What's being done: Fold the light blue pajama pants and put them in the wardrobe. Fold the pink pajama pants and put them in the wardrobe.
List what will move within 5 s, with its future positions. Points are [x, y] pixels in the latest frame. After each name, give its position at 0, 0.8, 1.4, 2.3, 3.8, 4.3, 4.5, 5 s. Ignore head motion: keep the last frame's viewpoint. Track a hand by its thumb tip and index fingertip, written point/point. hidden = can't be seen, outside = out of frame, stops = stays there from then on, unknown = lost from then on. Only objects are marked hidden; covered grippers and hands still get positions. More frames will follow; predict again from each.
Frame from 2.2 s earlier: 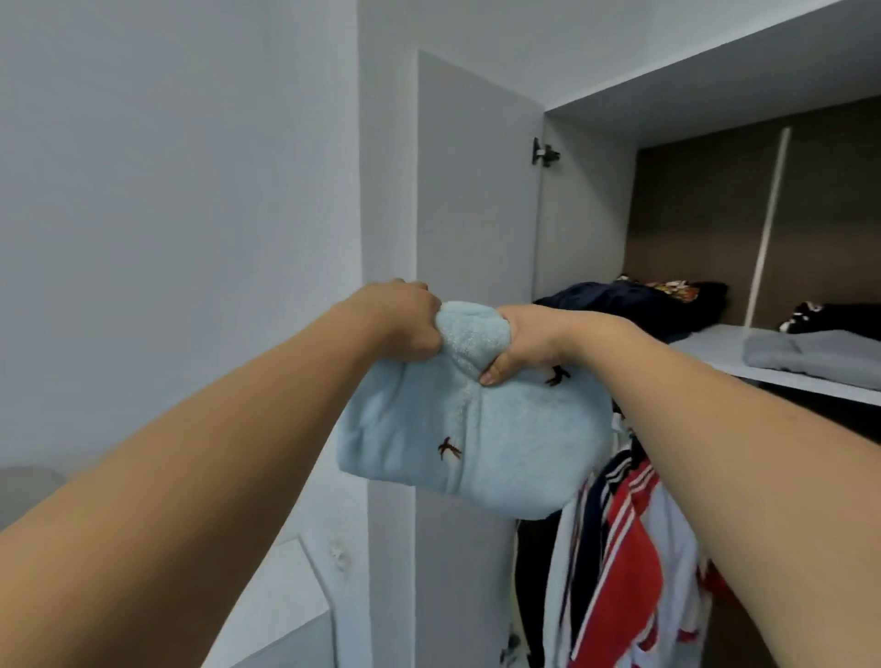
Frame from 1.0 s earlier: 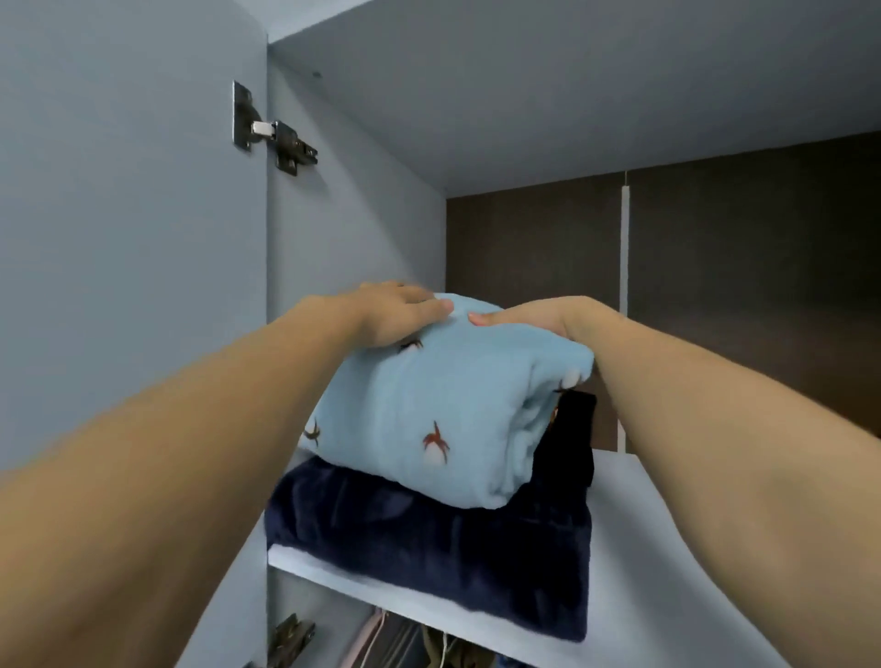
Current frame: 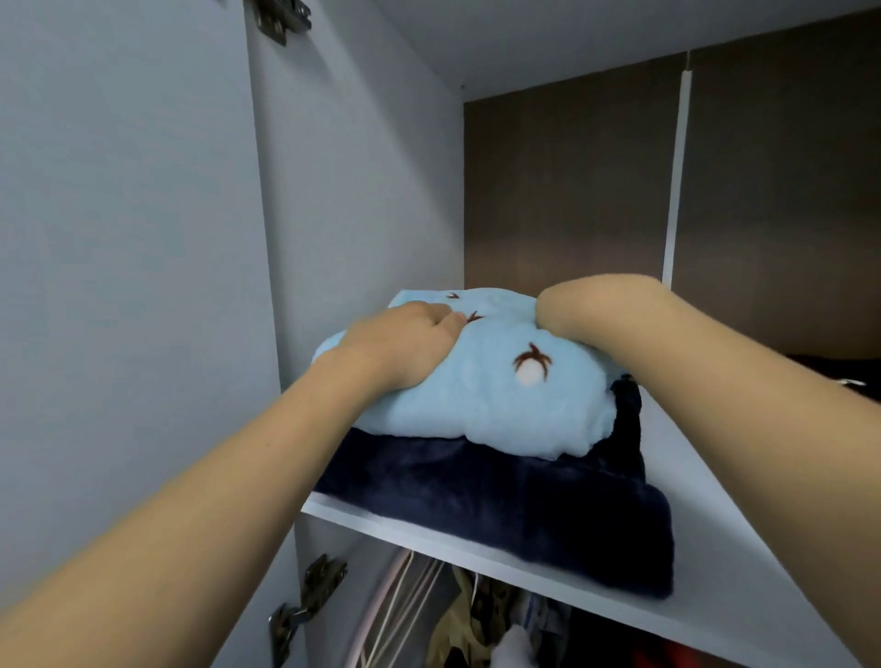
light blue pajama pants: [475, 375] [474, 391] [456, 367] [456, 367] hidden hidden hidden hidden
left hand: [461, 305]/[461, 315] [441, 334]/[456, 347] [386, 284]/[371, 314] outside unknown
right hand: [550, 326]/[562, 342] [526, 358]/[522, 347] [515, 256]/[521, 275] [170, 365]/[253, 296] unknown

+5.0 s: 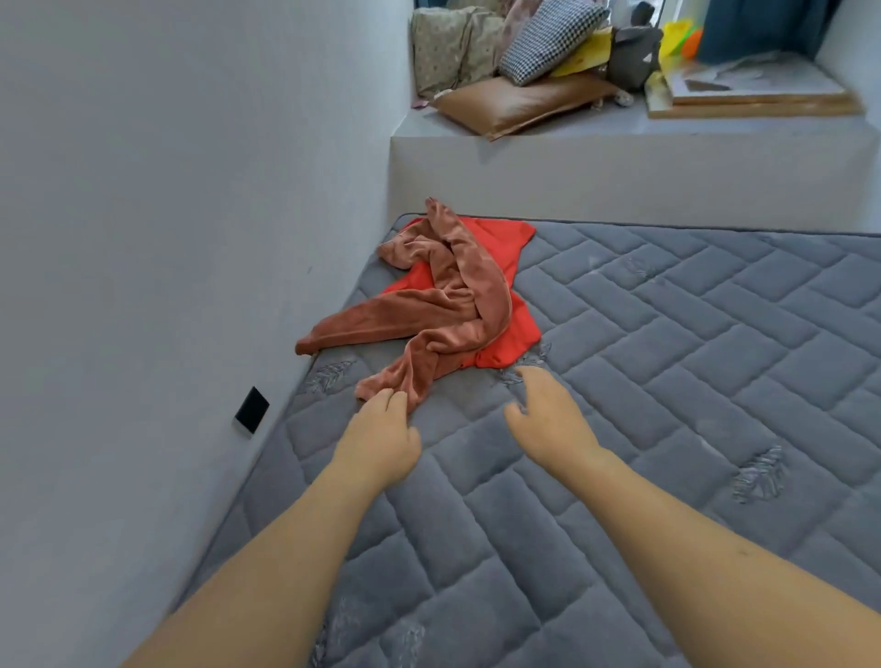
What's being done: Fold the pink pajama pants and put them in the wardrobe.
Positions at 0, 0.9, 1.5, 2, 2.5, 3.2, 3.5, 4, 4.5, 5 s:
pink pajama pants: [443, 303] [450, 309] [435, 321] [507, 372] [524, 667] outside outside outside outside outside
left hand: [409, 424]/[404, 405] [436, 427]/[433, 413] [437, 426]/[428, 413] [441, 427]/[436, 415] outside/[391, 657] [564, 574]/[516, 535] [722, 601]/[723, 609] outside outside outside
right hand: [516, 405]/[519, 370] [487, 396]/[502, 382] [455, 340]/[454, 335] [518, 469]/[533, 466] outside outside outside unknown

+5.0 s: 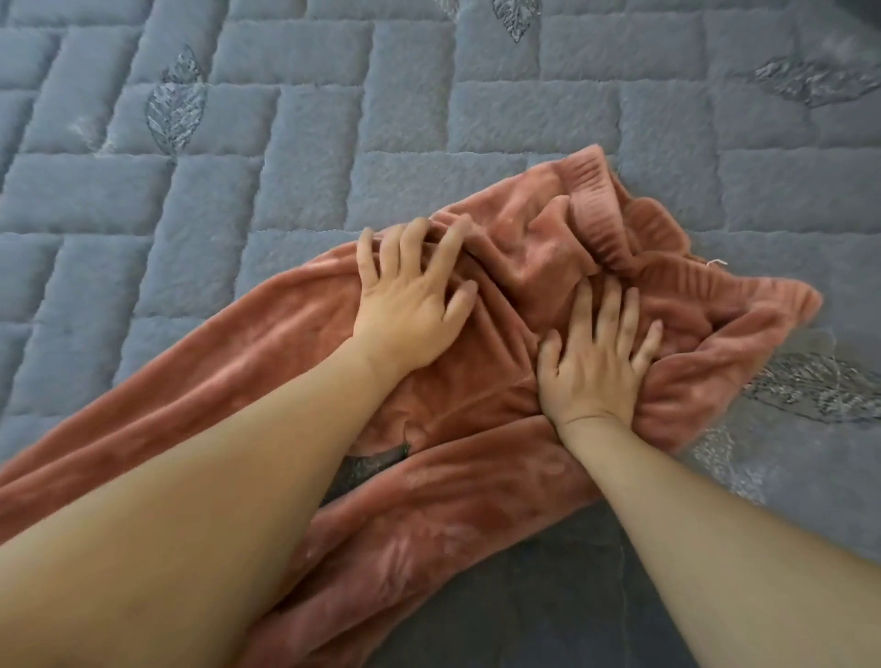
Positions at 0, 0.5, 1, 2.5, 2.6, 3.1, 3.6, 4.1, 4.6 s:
pink pajama pants: [454, 399] [429, 431] [466, 374] [406, 571] [366, 621] outside outside [367, 614] [356, 581]
left hand: [466, 284]/[451, 224] outside [627, 517]/[529, 378] outside outside outside outside outside [224, 640]/[201, 640]
right hand: [554, 337]/[589, 288] [647, 433]/[665, 336] [662, 369]/[689, 326] outside outside outside outside outside outside

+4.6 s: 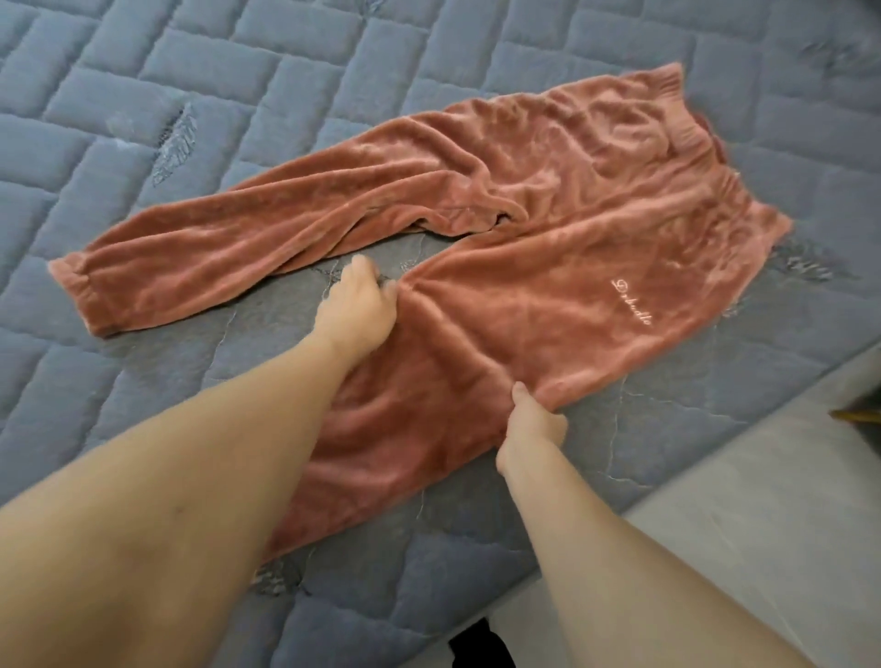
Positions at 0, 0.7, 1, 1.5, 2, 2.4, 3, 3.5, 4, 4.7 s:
pink pajama pants: [475, 269] [441, 278] [429, 270] [400, 271] [382, 297] [490, 254] [515, 235] [549, 233] [531, 239] [506, 287]
left hand: [393, 280]/[374, 284] [140, 450]/[147, 432] [117, 474]/[120, 478] [96, 287]/[104, 284] [235, 320]/[241, 287] [463, 174]/[455, 155] [489, 98]/[488, 90] [549, 123]/[550, 111] [635, 257]/[639, 249] [614, 323]/[606, 305]
right hand: [514, 381]/[539, 407] [259, 528]/[274, 548] [275, 438]/[291, 463] [247, 262]/[245, 265] [404, 284]/[400, 296] [610, 136]/[628, 102] [645, 80]/[652, 66] [686, 63]/[673, 43] [759, 135]/[745, 131] [696, 232]/[709, 235]

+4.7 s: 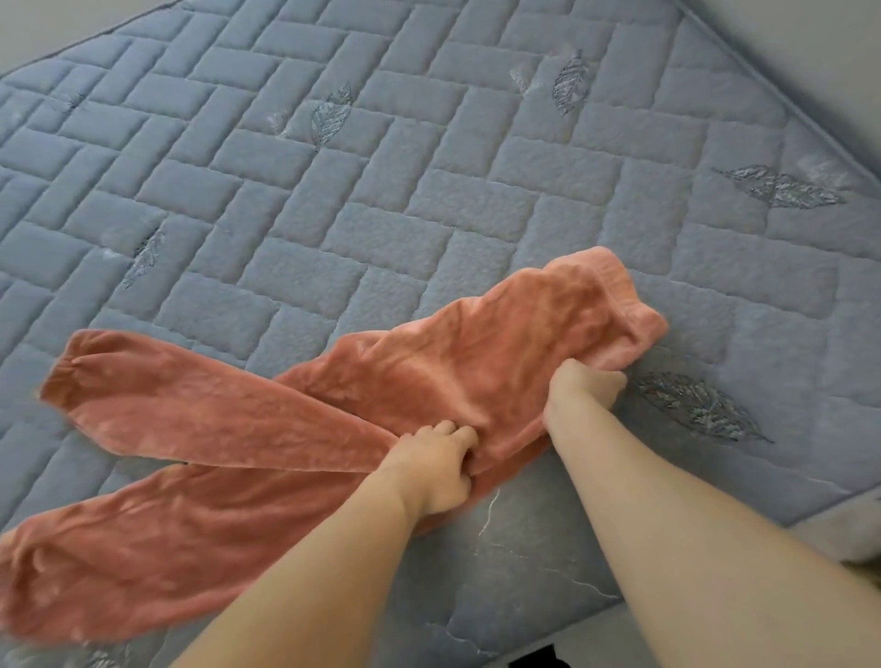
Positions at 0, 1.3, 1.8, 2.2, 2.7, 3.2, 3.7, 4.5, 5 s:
pink pajama pants: [365, 420] [312, 483] [267, 502] [242, 513] [243, 512] [177, 542] [235, 517] [520, 408] [458, 403]
left hand: [462, 472]/[471, 445] [125, 594]/[124, 564] [24, 560]/[2, 573] [21, 592]/[3, 584] [35, 566]/[32, 523] outside [65, 428]/[89, 413] [604, 243]/[591, 265] [404, 403]/[391, 342]
right hand: [576, 377]/[601, 377] [287, 541]/[315, 545] [210, 576]/[235, 576] [194, 602]/[196, 620] [87, 635]/[102, 640] outside [109, 585]/[72, 597] [595, 373]/[570, 381] [488, 419]/[508, 422]

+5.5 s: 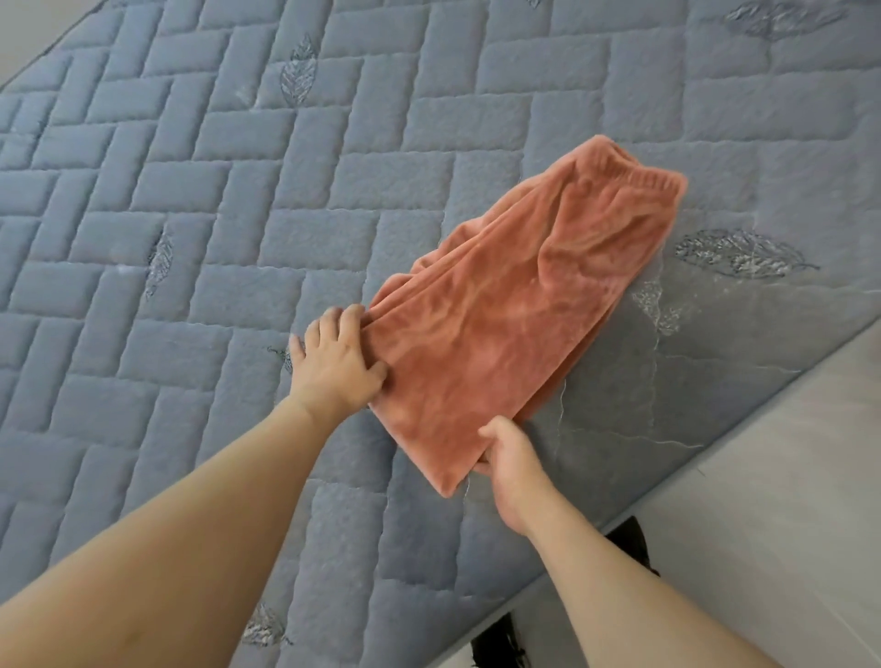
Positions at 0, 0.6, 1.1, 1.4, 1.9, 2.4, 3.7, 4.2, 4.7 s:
pink pajama pants: [509, 310] [504, 308] [508, 314] [511, 311] [512, 316] [519, 295] [602, 225] [585, 240] [599, 259]
left hand: [384, 363]/[359, 309] [368, 338]/[371, 325] [380, 341]/[375, 335] [396, 333]/[378, 341] [402, 383]/[401, 349] [384, 380]/[418, 333] [589, 140]/[549, 131] [566, 165]/[536, 181] [591, 173]/[624, 130]
right hand: [472, 434]/[455, 425] [451, 443]/[450, 426] [443, 460]/[454, 463] [430, 428]/[432, 437] [497, 427]/[504, 447] [455, 430]/[459, 413] [640, 178]/[666, 170] [618, 177]/[640, 183] [615, 212]/[622, 207]

